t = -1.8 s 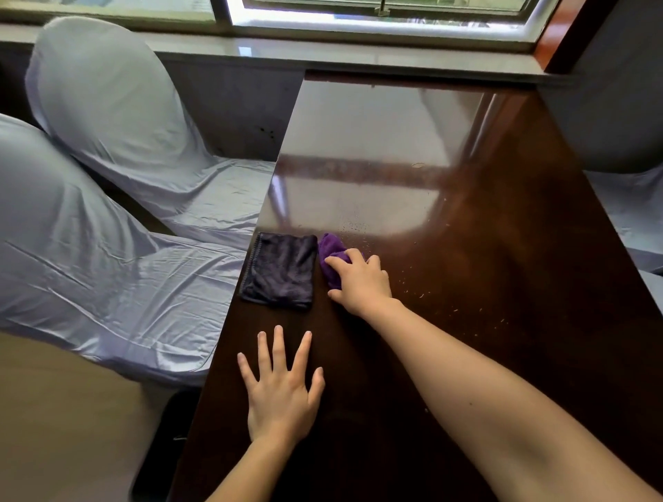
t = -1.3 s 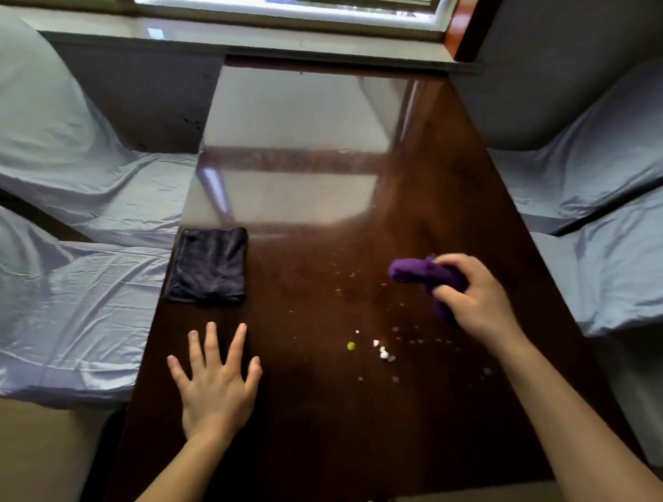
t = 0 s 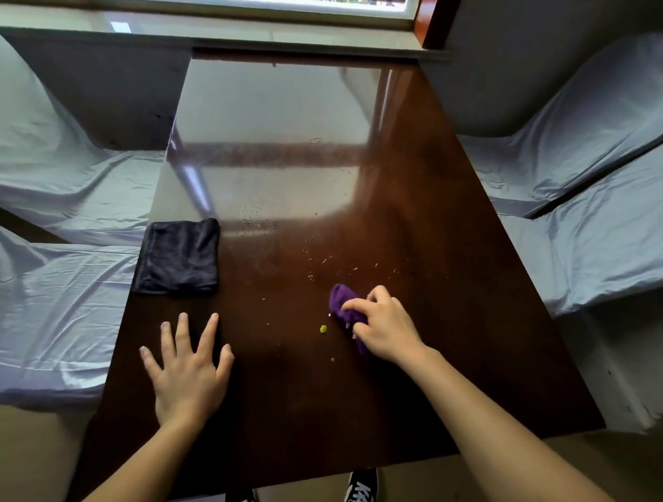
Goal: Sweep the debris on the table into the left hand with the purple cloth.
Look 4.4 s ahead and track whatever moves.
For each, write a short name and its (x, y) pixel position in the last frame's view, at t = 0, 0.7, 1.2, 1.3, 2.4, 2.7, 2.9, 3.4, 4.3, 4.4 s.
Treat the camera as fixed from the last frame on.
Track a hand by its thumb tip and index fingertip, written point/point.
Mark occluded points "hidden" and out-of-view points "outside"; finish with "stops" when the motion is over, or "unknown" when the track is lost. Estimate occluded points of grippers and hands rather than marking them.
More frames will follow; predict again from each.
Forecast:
purple cloth: (347, 311) (315, 325) (264, 316) (278, 329) (386, 343) (331, 348) (259, 361) (300, 356) (201, 363) (190, 385)
small white and green debris bits: (336, 326) hidden hidden hidden (308, 348) (308, 348) (248, 360) (239, 374) (211, 393) (204, 399)
left hand: (227, 350)/(210, 318) (226, 349)/(211, 318) (222, 352)/(210, 323) (222, 353)/(210, 324) (201, 348)/(199, 335) (199, 349)/(201, 335) (185, 349)/(191, 331) (129, 368)/(140, 343) (98, 367)/(113, 352) (96, 372)/(110, 356)
right hand: (357, 321)/(343, 305) (336, 313)/(314, 309) (288, 321)/(267, 321) (310, 322)/(287, 321) (391, 348)/(390, 322) (323, 362)/(326, 335) (274, 361)/(270, 335) (305, 367)/(314, 341) (225, 380)/(210, 359) (224, 389)/(205, 367)

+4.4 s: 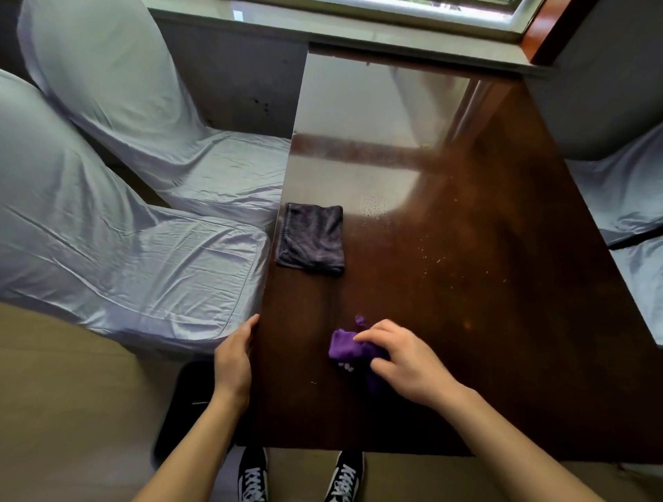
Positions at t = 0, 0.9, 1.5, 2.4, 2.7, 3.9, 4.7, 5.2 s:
purple cloth: (357, 352) (382, 365) (346, 361) (326, 365) (374, 367) (261, 377) (227, 389) (326, 375)
small white and green debris bits: (346, 366) (344, 371) (330, 370) (290, 371) (290, 371) (247, 382) (230, 375) (238, 377)
left hand: (248, 326)/(261, 315) (212, 338)/(235, 323) (212, 340)/(235, 326) (216, 344)/(236, 332) (225, 344)/(244, 333) (221, 352)/(239, 339) (221, 350)/(238, 340) (227, 356)/(241, 343)
right hand: (374, 361)/(353, 339) (388, 372)/(390, 348) (353, 369)/(355, 344) (327, 375)/(330, 348) (369, 378)/(374, 353) (268, 388)/(272, 361) (223, 402)/(228, 377) (326, 382)/(328, 358)

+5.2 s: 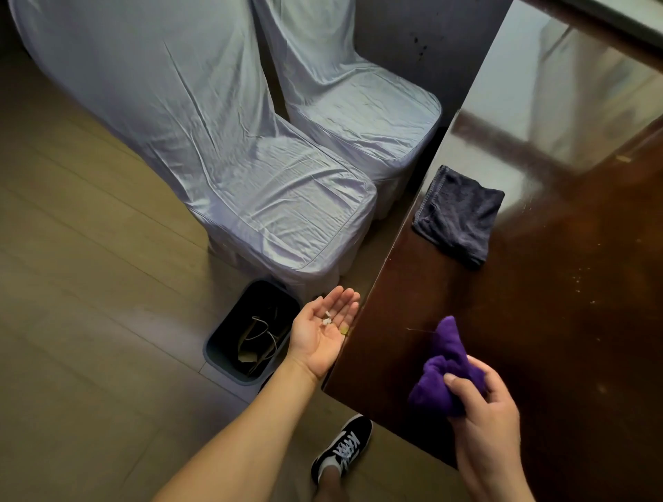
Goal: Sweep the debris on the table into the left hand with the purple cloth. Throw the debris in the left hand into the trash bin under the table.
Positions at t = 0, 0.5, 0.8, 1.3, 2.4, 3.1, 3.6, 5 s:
purple cloth: (443, 371) (417, 362) (350, 339) (382, 349) hidden hidden hidden hidden
small white and green debris bits: (333, 323) (333, 327) (325, 325) (309, 328) hidden hidden hidden hidden
left hand: (331, 299)/(349, 293) (329, 305)/(347, 300) (320, 303)/(336, 296) (297, 304)/(313, 295) unknown
right hand: (441, 378)/(452, 355) (409, 371)/(424, 348) (346, 353)/(356, 328) (377, 360)/(386, 333) unknown

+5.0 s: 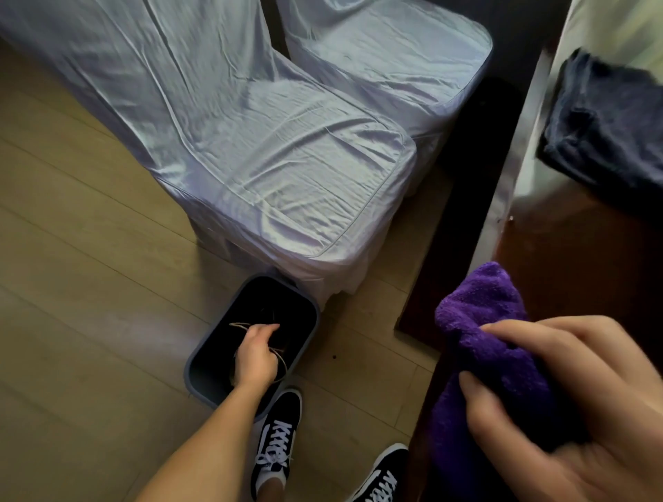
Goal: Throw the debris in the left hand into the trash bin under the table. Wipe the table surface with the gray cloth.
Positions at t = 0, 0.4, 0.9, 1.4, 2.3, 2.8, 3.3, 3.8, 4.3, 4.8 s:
purple cloth: hidden (487, 363) outside outside outside stops
dark gray cloth: (611, 129) (611, 129) (611, 129) (611, 129) (609, 123) outside outside outside outside outside

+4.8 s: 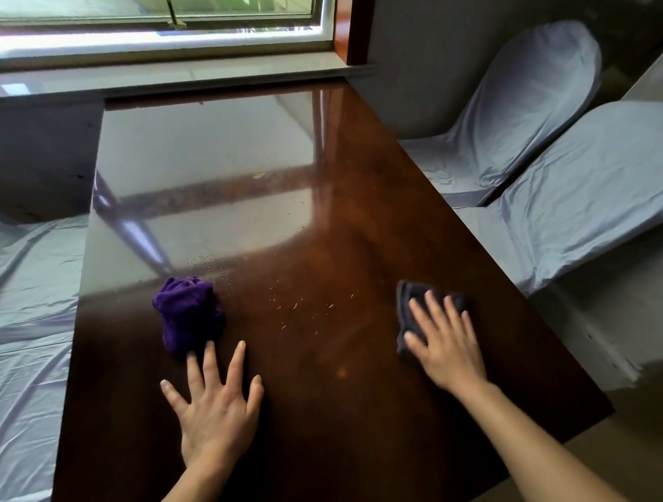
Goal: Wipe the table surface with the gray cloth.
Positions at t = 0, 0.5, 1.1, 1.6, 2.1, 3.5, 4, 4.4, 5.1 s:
purple cloth: (187, 313) (187, 313) (187, 313) (187, 313) (187, 313) (187, 313) (187, 313) (156, 305) (162, 307)
dark gray cloth: (430, 319) (395, 314) (379, 290) (350, 308) (346, 343) (313, 283) (295, 317) (267, 322) (226, 264)
left hand: (256, 377)/(236, 342) (256, 378)/(236, 342) (256, 379)/(236, 346) (256, 377)/(236, 341) (254, 377)/(237, 343) (242, 383)/(237, 355) (248, 393)/(247, 355) (198, 352)/(190, 324) (189, 359)/(184, 323)
right hand: (409, 335)/(416, 302) (371, 351)/(365, 318) (350, 314)/(348, 286) (331, 320)/(330, 287) (336, 358)/(329, 320) (284, 294)/(286, 264) (281, 343)/(272, 306) (248, 358)/(233, 325) (201, 291)/(191, 267)

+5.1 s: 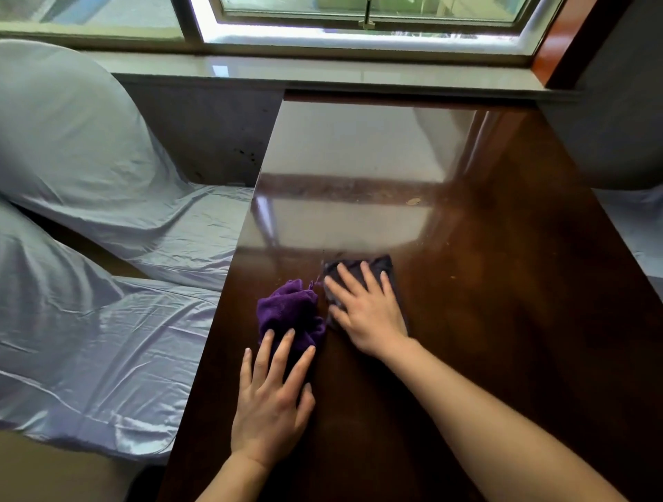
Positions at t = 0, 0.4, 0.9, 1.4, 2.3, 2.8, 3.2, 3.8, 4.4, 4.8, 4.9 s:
dark gray cloth: (360, 293) (344, 281) (426, 281) (479, 289) (316, 249) (456, 333) (507, 412) (475, 418) (367, 448) (268, 455) (286, 438)
left hand: (305, 389)/(310, 348) (308, 393)/(310, 351) (308, 392)/(311, 350) (310, 392)/(313, 350) (307, 390)/(312, 348) (312, 393)/(313, 352) (307, 432)/(313, 385) (315, 477)/(300, 422) (273, 481)/(279, 435) (220, 461)/(224, 409) (221, 461)/(222, 411)
right hand: (333, 317)/(328, 286) (324, 298)/(318, 267) (411, 289)/(418, 263) (465, 292)/(475, 267) (296, 260)/(293, 238) (431, 360)/(432, 326) (511, 434)/(515, 391) (471, 436)/(471, 389) (365, 469)/(354, 422) (256, 494)/(252, 443) (283, 465)/(276, 423)

